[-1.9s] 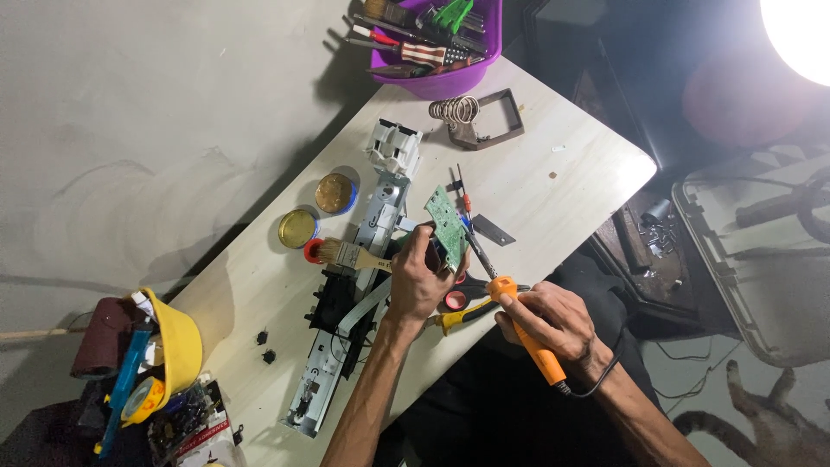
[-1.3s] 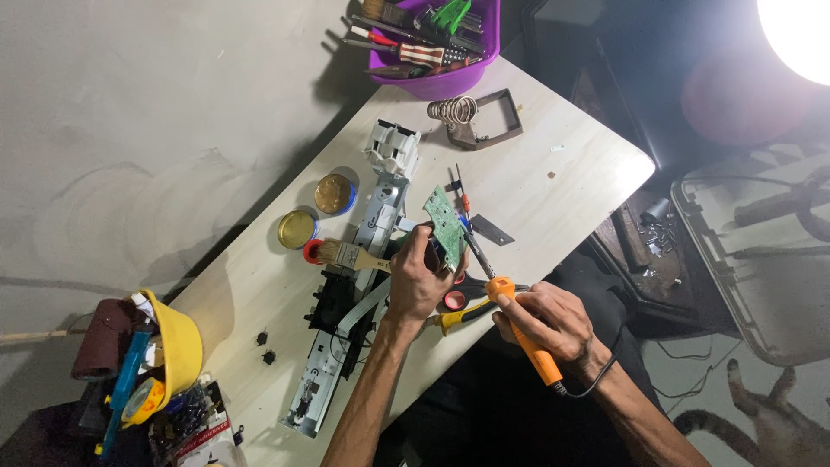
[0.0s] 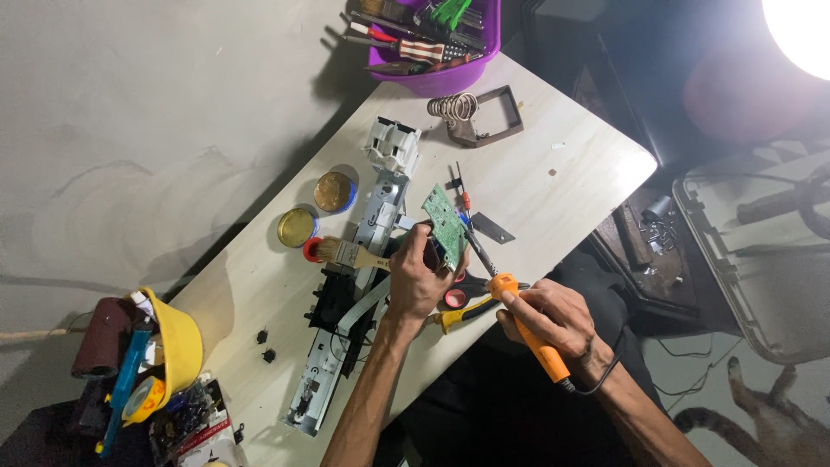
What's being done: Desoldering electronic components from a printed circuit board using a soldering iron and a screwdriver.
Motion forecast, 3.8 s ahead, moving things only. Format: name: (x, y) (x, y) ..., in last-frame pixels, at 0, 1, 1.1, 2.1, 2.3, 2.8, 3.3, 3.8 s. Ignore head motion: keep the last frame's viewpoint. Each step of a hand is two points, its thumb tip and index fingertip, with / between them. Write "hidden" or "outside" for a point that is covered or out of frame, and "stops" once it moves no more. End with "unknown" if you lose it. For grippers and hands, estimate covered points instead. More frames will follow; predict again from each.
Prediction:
orange soldering iron: (516, 305) (589, 238) (583, 244) (556, 163) (550, 160) (534, 156) stops
right hand: (502, 307)/(505, 305) (609, 228)/(589, 223) (593, 239)/(578, 233) (569, 130)/(562, 150) (558, 128)/(548, 148) (537, 122)/(530, 146) stops

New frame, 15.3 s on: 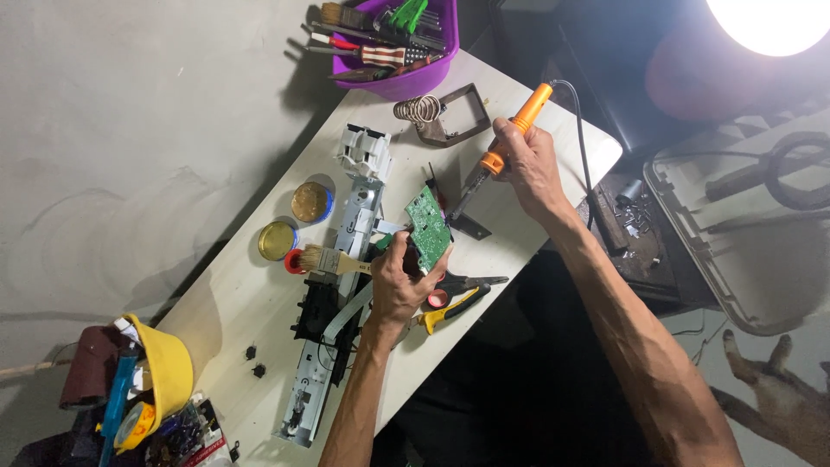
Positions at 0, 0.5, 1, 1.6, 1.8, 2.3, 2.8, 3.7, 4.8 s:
orange soldering iron: (501, 150) (500, 152) (515, 142) (516, 299) (508, 303) (505, 302) (504, 301) (503, 302) (513, 301)
right hand: (497, 118)/(496, 142) (497, 118)/(495, 143) (516, 111)/(511, 131) (505, 309)/(501, 289) (500, 303)/(491, 297) (495, 304)/(490, 297) (492, 304)/(491, 295) (492, 300)/(488, 297) (501, 307)/(500, 292)

